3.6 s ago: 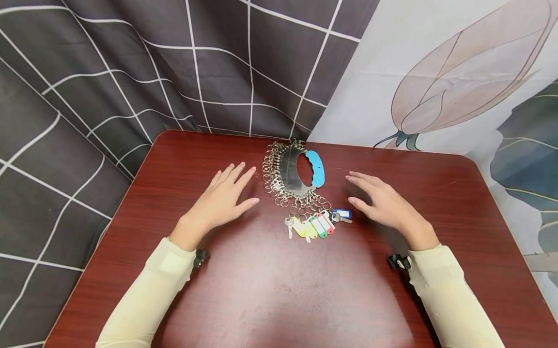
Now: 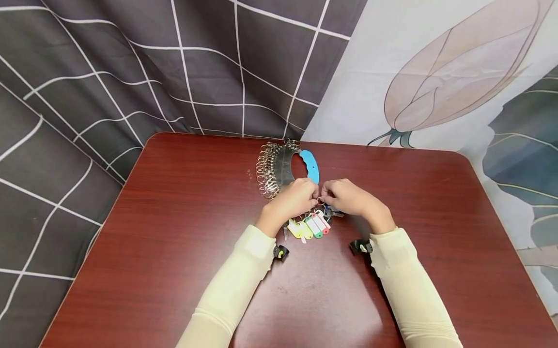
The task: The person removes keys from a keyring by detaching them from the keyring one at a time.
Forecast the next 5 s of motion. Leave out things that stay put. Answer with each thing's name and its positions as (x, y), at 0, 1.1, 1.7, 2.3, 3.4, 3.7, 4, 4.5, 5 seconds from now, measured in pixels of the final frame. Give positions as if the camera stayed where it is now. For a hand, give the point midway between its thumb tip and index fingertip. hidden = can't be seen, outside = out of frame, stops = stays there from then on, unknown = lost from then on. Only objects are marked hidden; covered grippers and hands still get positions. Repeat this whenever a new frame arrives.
key with blue tag: (332, 211) (322, 197) (316, 193) stops
left hand: (320, 202) (317, 190) (313, 183) (314, 184) (312, 180) stops
right hand: (328, 199) (322, 188) (321, 188) (322, 186) (320, 187) (321, 185) stops

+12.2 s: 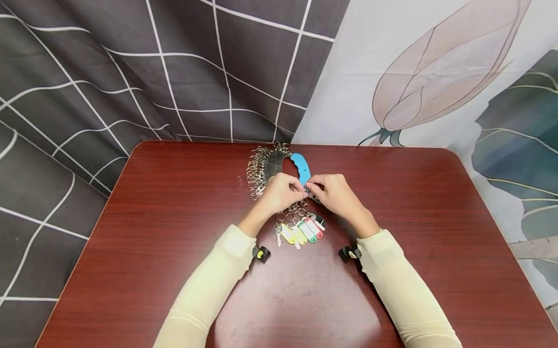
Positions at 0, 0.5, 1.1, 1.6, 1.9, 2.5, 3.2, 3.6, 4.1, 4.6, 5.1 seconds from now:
key with blue tag: (310, 194) (310, 195) (311, 195) (312, 193) (314, 190) (318, 185) (334, 175) (355, 166) (365, 159) (373, 156) (367, 156)
left hand: (309, 194) (307, 193) (307, 195) (308, 194) (309, 196) (309, 192) (292, 190) (287, 193) (282, 198) (279, 203) (278, 206)
right hand: (310, 187) (309, 187) (311, 186) (313, 184) (317, 180) (322, 176) (341, 165) (365, 155) (375, 149) stops

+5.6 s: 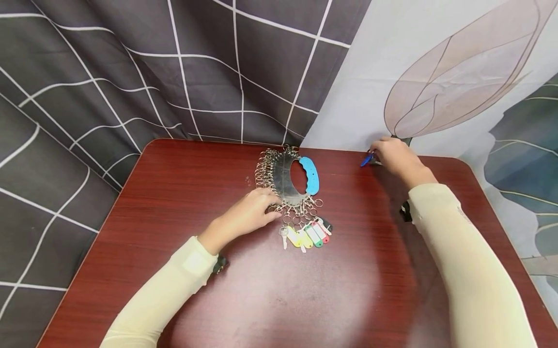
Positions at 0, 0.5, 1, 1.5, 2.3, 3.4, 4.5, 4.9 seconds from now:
key with blue tag: (370, 159) (381, 152) (392, 159) (375, 160) (359, 162) (371, 163) stops
left hand: (285, 210) (284, 208) (284, 208) (288, 206) (291, 204) (302, 193) (310, 199) (312, 206)
right hand: (378, 152) (391, 144) (400, 151) (379, 154) (363, 158) (326, 191) (326, 214) (324, 207)

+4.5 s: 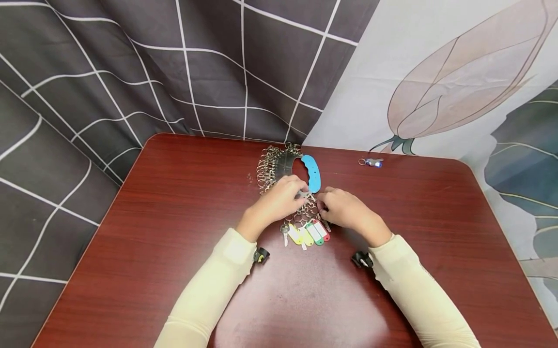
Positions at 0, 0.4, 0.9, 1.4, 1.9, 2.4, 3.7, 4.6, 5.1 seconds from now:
key with black tag: (325, 223) (325, 216) (322, 211) (324, 207) (324, 204) (323, 202) (317, 196) stops
left hand: (311, 197) (313, 204) (315, 204) (319, 195) (318, 192) (317, 188) (317, 183) (313, 184) (311, 185)
right hand: (327, 212) (325, 205) (324, 197) (326, 192) (324, 190) stops

